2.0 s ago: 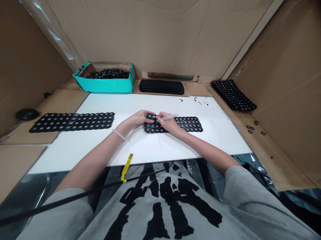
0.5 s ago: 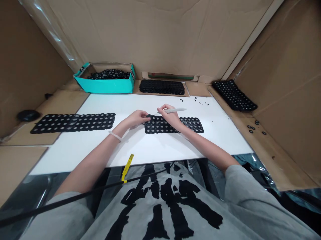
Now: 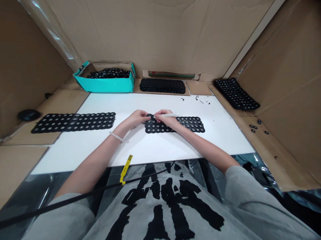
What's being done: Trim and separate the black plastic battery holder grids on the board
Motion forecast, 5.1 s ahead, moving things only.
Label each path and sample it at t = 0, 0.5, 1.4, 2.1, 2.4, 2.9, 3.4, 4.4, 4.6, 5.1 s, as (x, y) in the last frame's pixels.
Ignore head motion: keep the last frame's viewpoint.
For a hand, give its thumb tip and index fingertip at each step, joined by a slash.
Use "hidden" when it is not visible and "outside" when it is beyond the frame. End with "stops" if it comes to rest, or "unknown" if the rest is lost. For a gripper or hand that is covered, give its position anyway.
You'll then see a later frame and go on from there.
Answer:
white craft knife: (167, 115) (166, 116) (166, 118) (165, 119) (164, 116) (165, 118) (165, 118) (162, 122) (168, 115) (168, 116)
left hand: (152, 119)/(147, 120) (152, 121)/(150, 121) (151, 122)/(151, 118) (150, 122)/(151, 114) (149, 124)/(149, 120) (150, 124)/(147, 125) (150, 127)/(149, 124) (150, 126)/(149, 123) (151, 124)/(149, 122) (152, 126)/(149, 126)
right hand: (156, 116)/(156, 117) (155, 116)/(155, 118) (155, 118)/(156, 121) (154, 118)/(155, 121) (156, 116)/(157, 120) (154, 119)/(156, 122) (153, 120)/(155, 123) (151, 122)/(153, 125) (153, 119)/(155, 122) (156, 120)/(159, 123)

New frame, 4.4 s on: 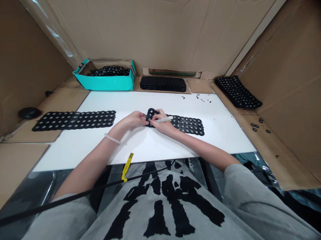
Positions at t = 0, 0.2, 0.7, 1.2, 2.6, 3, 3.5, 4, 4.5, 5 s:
black perforated plastic grid: (176, 123) (175, 124) (173, 124) (174, 124) (174, 124) (171, 127) (170, 126) stops
white craft knife: (162, 120) (169, 114) (168, 114) (170, 114) (166, 117) (171, 112) (170, 114) (171, 114) (167, 118) (170, 116)
left hand: (150, 124)/(150, 121) (151, 123)/(149, 121) (152, 125)/(149, 125) (153, 122)/(150, 124) (152, 123)/(153, 120) (154, 125)/(151, 122) (154, 122)/(152, 121) (150, 126)/(149, 122) (150, 126)/(144, 124) (151, 125)/(148, 122)
right hand: (151, 120)/(153, 124) (153, 117)/(155, 121) (156, 118)/(159, 122) (156, 116)/(160, 121) (153, 118)/(156, 122) (156, 114)/(159, 118) (157, 116)/(160, 121) (156, 116)/(158, 121) (154, 119)/(157, 125) (154, 117)/(157, 122)

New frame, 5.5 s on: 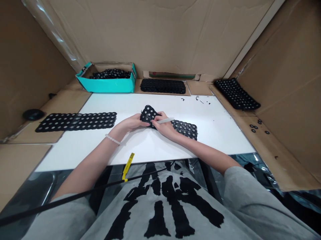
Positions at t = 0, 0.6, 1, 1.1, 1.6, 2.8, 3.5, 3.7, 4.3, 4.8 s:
black perforated plastic grid: (169, 125) (168, 128) (167, 127) (167, 126) (166, 126) (166, 123) (166, 122) (164, 123) (161, 123) (161, 122)
white craft knife: (164, 121) (170, 113) (171, 113) (171, 114) (172, 116) (167, 118) (166, 119) (170, 114) (175, 110) (173, 113)
left hand: (151, 126)/(150, 123) (154, 127)/(150, 125) (154, 122)/(151, 121) (154, 122)/(152, 121) (154, 121)/(154, 120) (149, 127)/(144, 126) (151, 125)/(151, 123) (151, 126)/(151, 122) (156, 115)/(153, 118) (156, 116)/(155, 117)
right hand: (152, 120)/(155, 125) (156, 116)/(160, 121) (157, 116)/(161, 121) (157, 116)/(161, 121) (157, 115)/(160, 121) (153, 119)/(157, 125) (154, 118)/(157, 124) (156, 114)/(159, 120) (157, 109)/(162, 115) (157, 111)/(160, 118)

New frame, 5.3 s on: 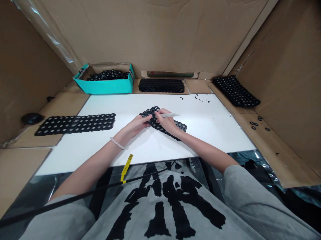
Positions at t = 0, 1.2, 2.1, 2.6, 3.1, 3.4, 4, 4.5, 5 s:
left hand: (154, 116)/(152, 119) (155, 120)/(151, 120) (154, 118)/(151, 119) (154, 119)/(148, 122) (154, 119)/(145, 125) (154, 118)/(148, 122) (155, 119)/(152, 119) stops

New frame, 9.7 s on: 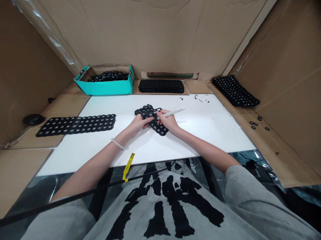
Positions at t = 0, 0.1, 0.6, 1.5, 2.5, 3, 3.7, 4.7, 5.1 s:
white craft knife: (172, 113) (171, 113) (172, 115) (171, 113) (168, 122) (166, 123) (174, 122) (174, 123) (172, 125)
left hand: (155, 119)/(152, 119) (155, 118)/(152, 119) (155, 118)/(149, 121) (154, 119)/(149, 122) (151, 120)/(144, 124) (150, 122)/(143, 124) (156, 122)/(151, 121) (156, 120)/(148, 123) (156, 120)/(148, 122)
right hand: (156, 111)/(160, 119) (156, 112)/(160, 120) (158, 111)/(161, 120) (157, 111)/(161, 118) (156, 122)/(157, 121) (155, 124)/(156, 125) (161, 121)/(162, 121) stops

